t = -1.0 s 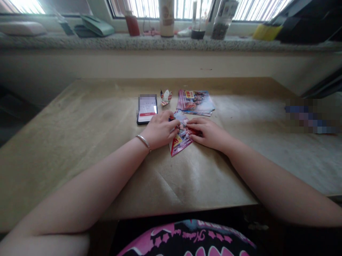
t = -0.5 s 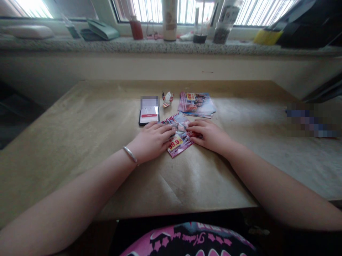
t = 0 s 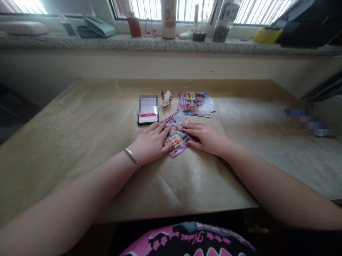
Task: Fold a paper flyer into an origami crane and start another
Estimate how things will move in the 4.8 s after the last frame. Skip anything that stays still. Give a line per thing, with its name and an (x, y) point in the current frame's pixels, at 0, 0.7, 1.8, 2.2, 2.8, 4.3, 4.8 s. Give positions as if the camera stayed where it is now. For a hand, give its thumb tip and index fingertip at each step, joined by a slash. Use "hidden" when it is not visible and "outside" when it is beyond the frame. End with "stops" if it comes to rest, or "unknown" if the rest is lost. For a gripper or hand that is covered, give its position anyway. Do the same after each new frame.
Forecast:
partly folded colorful paper flyer: (176, 135) (180, 134) (180, 131) stops
left hand: (175, 144)/(171, 127) (177, 146)/(179, 132) (177, 161)/(188, 148) (178, 158)/(189, 144) (178, 155)/(188, 143) stops
right hand: (188, 141)/(180, 129) (198, 135)/(192, 137) (195, 131)/(194, 130) (197, 127)/(193, 126) (197, 122)/(193, 121) (194, 119)/(195, 115) (193, 118)/(194, 114)

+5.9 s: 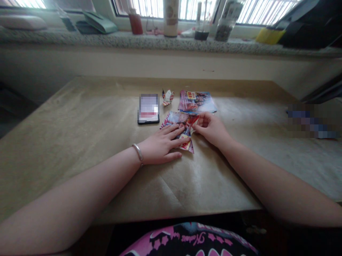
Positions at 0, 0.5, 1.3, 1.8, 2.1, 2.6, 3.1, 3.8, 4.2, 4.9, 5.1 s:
left hand: (181, 155)/(189, 140) (180, 149)/(184, 124) (175, 145)/(185, 120) (176, 145)/(187, 120) (179, 143)/(187, 117) (182, 136)/(196, 116) (187, 149)/(191, 116) (183, 136)/(186, 114) (185, 132)/(185, 115) (188, 131)/(186, 120) (188, 130)/(185, 128)
right hand: (190, 127)/(195, 121) (191, 126)/(196, 118) (194, 135)/(193, 136) (190, 132)/(192, 131) (192, 128)/(197, 131) (194, 125)/(199, 128) (192, 132)/(193, 133) (194, 129)/(190, 128) (188, 132)/(187, 126) (191, 128)/(187, 127) (191, 128)/(187, 128)

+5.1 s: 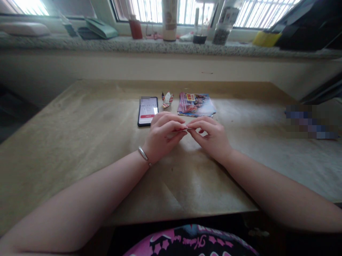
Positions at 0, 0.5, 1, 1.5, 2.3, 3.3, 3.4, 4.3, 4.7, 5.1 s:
right hand: (190, 130)/(186, 130) (192, 130)/(189, 130) (192, 131)/(189, 132) (190, 130)/(190, 131) (193, 128)/(192, 129) (190, 131)/(188, 133) (189, 131)/(187, 133) (191, 131)/(190, 133) stops

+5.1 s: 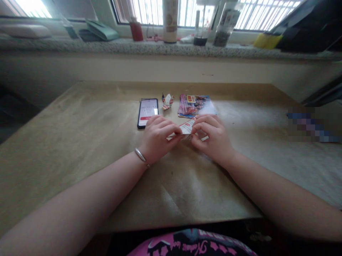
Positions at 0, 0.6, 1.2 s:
left hand: (184, 133)/(179, 135) (183, 133)/(179, 137) (174, 128)/(171, 130)

